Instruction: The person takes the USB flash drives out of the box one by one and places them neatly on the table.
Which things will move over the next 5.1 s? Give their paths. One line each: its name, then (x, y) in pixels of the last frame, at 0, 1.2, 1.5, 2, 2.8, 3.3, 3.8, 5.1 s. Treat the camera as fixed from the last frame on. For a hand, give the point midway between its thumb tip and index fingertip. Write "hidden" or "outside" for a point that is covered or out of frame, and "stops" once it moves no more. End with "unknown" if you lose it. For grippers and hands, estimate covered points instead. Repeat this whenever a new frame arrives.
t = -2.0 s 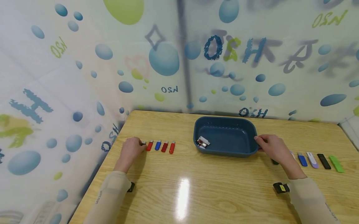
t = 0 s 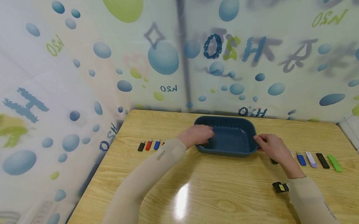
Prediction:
white USB flash drive: hidden hidden hidden hidden hidden (212, 134) (205, 126) (169, 123)
left hand: (207, 141) (204, 136) (204, 139) (204, 138) (205, 138) (207, 134) (201, 128) (166, 125)

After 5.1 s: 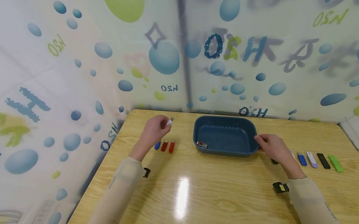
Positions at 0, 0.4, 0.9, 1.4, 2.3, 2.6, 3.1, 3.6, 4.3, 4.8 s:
white USB flash drive: (169, 123) (159, 123) (142, 132) (137, 140) (137, 142) stops
left hand: (167, 125) (157, 126) (139, 134) (133, 144) (132, 146) (141, 134) (181, 131) (206, 135) (211, 141) (206, 142)

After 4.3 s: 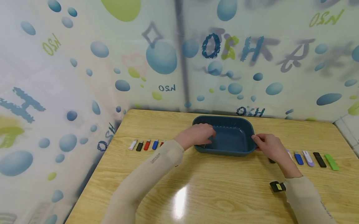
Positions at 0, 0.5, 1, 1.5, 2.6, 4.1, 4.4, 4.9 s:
dark and silver swivel USB drive: hidden hidden hidden hidden (204, 140) (180, 136) (178, 142) (180, 147)
left hand: (209, 141) (204, 142) (204, 140) (205, 135) (203, 141) (179, 135) (177, 143) (176, 147)

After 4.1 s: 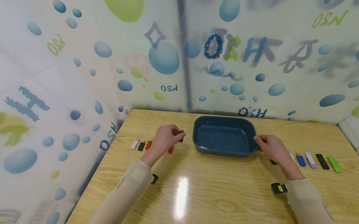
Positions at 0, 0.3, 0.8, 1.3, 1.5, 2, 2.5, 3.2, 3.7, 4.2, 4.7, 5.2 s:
dark and silver swivel USB drive: (181, 136) (179, 142) (182, 147) stops
left hand: (181, 136) (178, 143) (178, 147) (179, 147) (179, 143) (209, 144) (210, 148) (207, 143) (206, 141) (208, 138) (207, 139) (208, 142)

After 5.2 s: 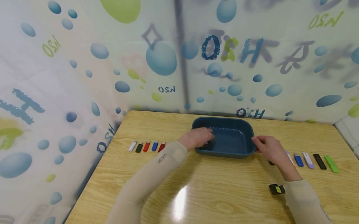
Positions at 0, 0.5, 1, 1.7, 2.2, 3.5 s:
red and silver swivel USB drive: (207, 140) (209, 139) (210, 137) (197, 129) (183, 129) (127, 139)
left hand: (206, 143) (205, 143) (208, 138) (194, 131) (180, 131) (126, 141)

